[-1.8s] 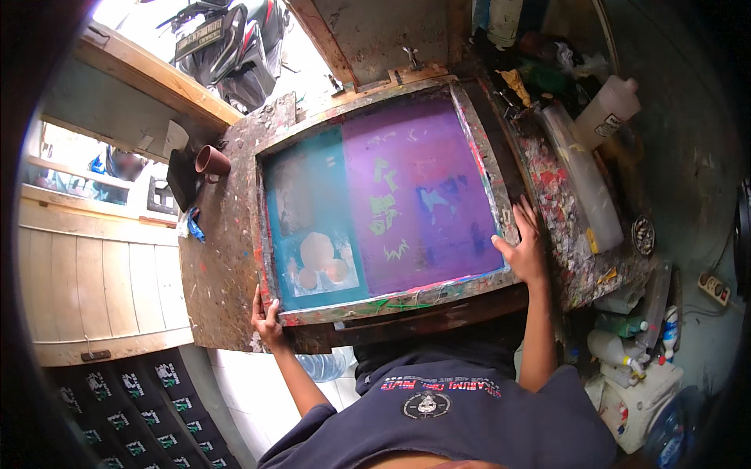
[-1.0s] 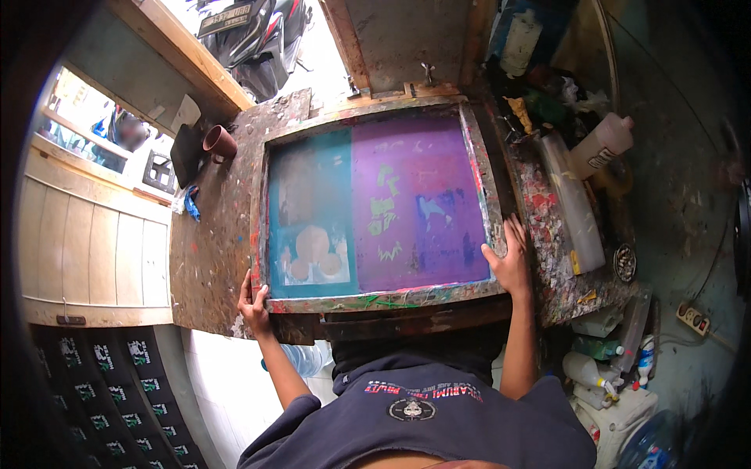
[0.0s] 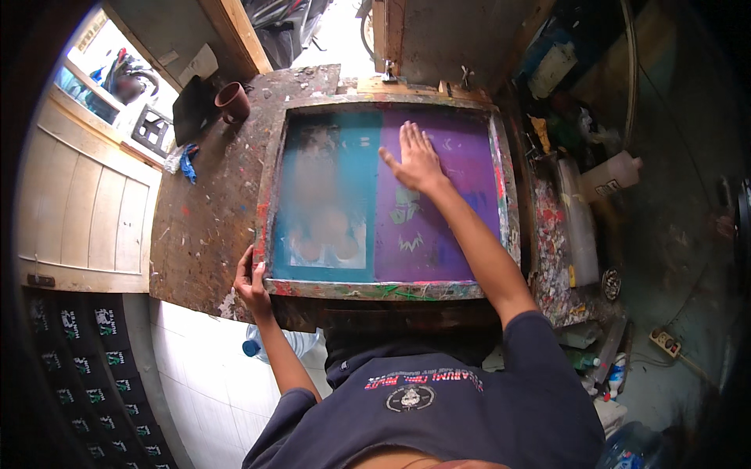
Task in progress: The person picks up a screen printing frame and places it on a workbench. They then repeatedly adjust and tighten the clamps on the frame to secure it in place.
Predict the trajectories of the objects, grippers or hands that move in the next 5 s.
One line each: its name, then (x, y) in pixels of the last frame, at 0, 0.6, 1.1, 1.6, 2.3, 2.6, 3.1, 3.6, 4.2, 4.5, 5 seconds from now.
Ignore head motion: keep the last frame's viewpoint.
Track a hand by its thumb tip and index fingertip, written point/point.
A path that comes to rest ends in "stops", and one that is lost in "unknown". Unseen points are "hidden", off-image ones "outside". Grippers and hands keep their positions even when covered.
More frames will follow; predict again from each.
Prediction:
metal screw clamp: (532, 152) (532, 152) (532, 152) (532, 152) (532, 152) (532, 152) (536, 159) (536, 158) (534, 154) (531, 135) (452, 109)
left hand: (259, 266)/(253, 248) (260, 267)/(254, 248) (266, 263)/(256, 248) (262, 262)/(252, 251) (258, 255)/(248, 243) (414, 130)/(407, 102) (445, 118)/(430, 96) (445, 118)/(430, 97) (441, 117)/(425, 98) (437, 117)/(426, 98) (435, 118)/(424, 92)
right hand: (380, 150)/(407, 121) (386, 230)/(403, 182) (368, 216)/(376, 171) (510, 253)/(523, 236) (504, 253)/(519, 243) (513, 243)/(523, 236) (534, 144)/(542, 150) (532, 147)/(540, 149) (533, 130)/(536, 134) (533, 107)/(533, 113) (447, 83)/(454, 97)

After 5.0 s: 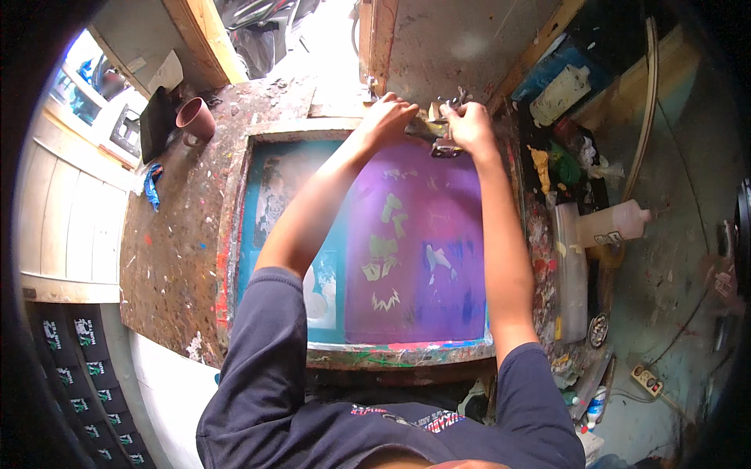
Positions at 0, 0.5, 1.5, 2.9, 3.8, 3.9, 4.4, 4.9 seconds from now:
metal screw clamp: (442, 138) (421, 129) (415, 123) (406, 131) stops
left hand: (422, 146)/(412, 114) (399, 142)/(400, 107) (406, 144)/(416, 137) (392, 136)/(400, 106) (389, 142)/(411, 113) stops
right hand: (440, 107)/(446, 124) (413, 96)/(427, 107) (403, 104)/(416, 112) (395, 102)/(410, 116) (400, 101)/(414, 111) (400, 101)/(414, 110) (398, 100)/(413, 105) (403, 107)/(411, 103)

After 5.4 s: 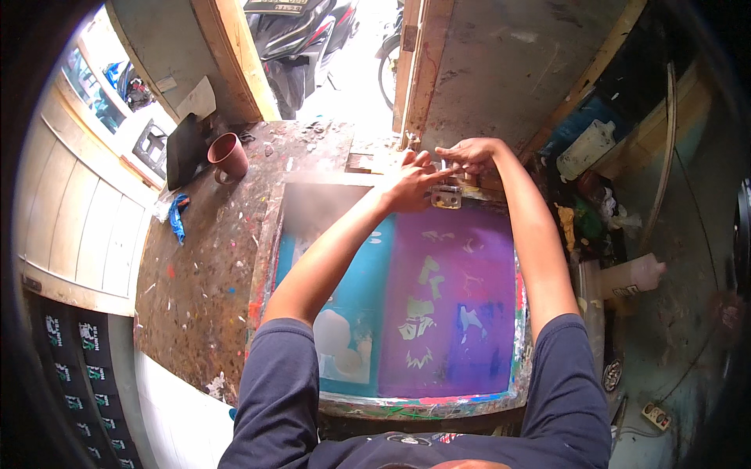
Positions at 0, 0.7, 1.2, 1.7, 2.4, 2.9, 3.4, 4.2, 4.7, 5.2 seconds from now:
right hand: (435, 152)/(455, 172) (439, 158)/(455, 160) (436, 157)/(449, 150) (435, 151)/(450, 165) (433, 156)/(455, 162) (439, 155)/(452, 157) (445, 155)/(457, 147) (439, 152)/(456, 156) (447, 155)/(448, 171) (445, 158)/(451, 174)

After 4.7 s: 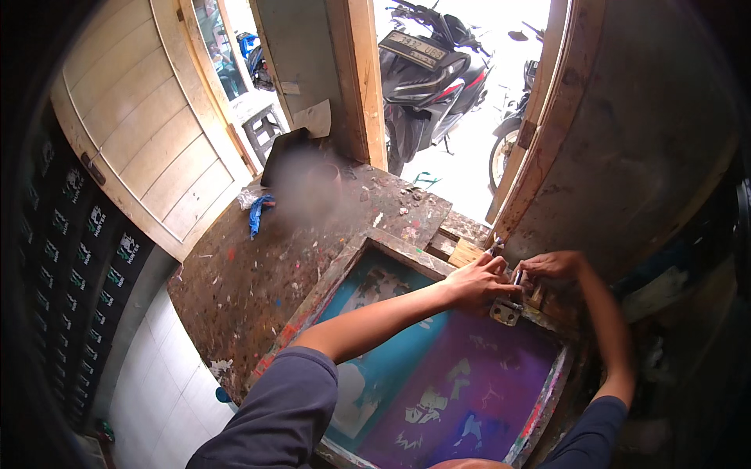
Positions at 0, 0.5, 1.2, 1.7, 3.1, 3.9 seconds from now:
right hand: (524, 266)/(520, 280) (522, 267)/(521, 284) (515, 265)/(534, 281) (512, 265)/(529, 283) (525, 267)/(537, 268) (515, 319)/(526, 326)

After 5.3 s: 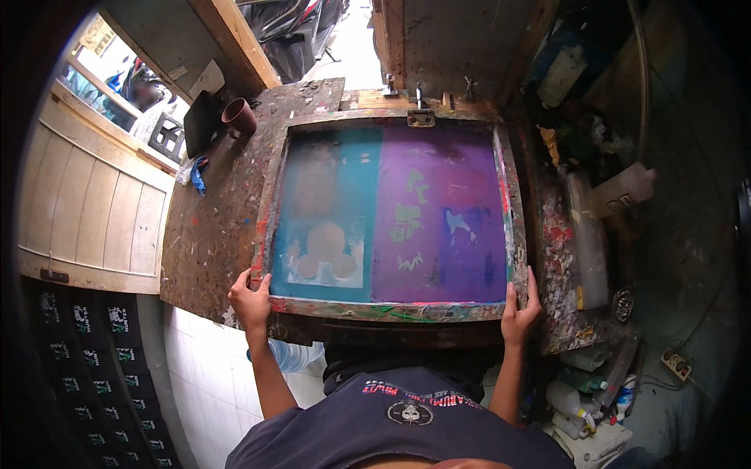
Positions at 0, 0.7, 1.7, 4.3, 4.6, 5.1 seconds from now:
wooden screen printing frame with teal and purple mesh: (388, 215) (390, 213) (393, 214) (296, 114) (290, 105) (292, 96)
left hand: (269, 276)/(253, 268) (269, 274)/(255, 266) (333, 314)/(313, 290) (268, 147)/(190, 143) (279, 182)/(205, 187) (273, 159)/(192, 159)
right hand: (514, 284)/(530, 267) (513, 285)/(528, 266) (529, 280)/(542, 260) (426, 123)/(449, 124) (428, 125)/(449, 125) (426, 131)/(447, 128)

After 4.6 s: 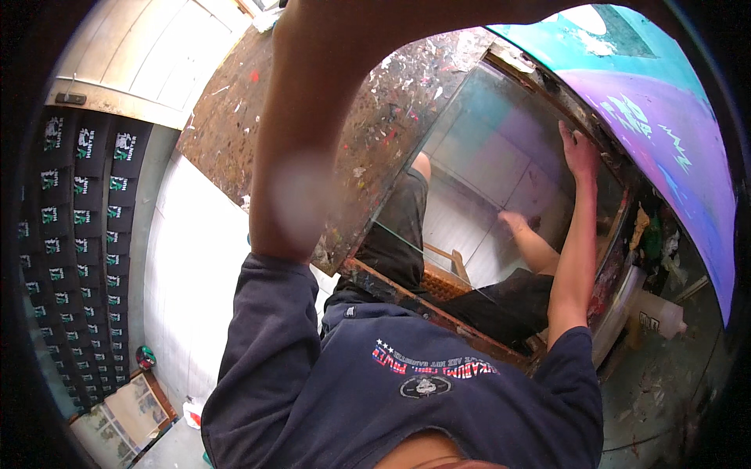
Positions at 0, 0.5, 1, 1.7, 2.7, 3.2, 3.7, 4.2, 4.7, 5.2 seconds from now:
wooden screen printing frame with teal and purple mesh: (628, 106) (641, 103) (537, 166) (488, 194) (486, 194) (489, 188) (479, 183) stops
metal screw clamp: (583, 123) (583, 123) (583, 123) (583, 123) (583, 123) (583, 123) (565, 120) stops
clear glass pane: (495, 193) (495, 199) (484, 238) hidden hidden hidden hidden hidden hidden hidden
left hand: (498, 150)/(442, 103) (519, 116)/(475, 22) unknown
right hand: (560, 124)/(573, 135) (556, 129)/(571, 138) (539, 169)/(552, 176) (557, 344)/(565, 324) (548, 298)/(568, 295) (575, 253)/(599, 249) (570, 86)/(570, 103) (575, 88)/(572, 101) (580, 88)/(573, 100) (585, 91)/(580, 103)

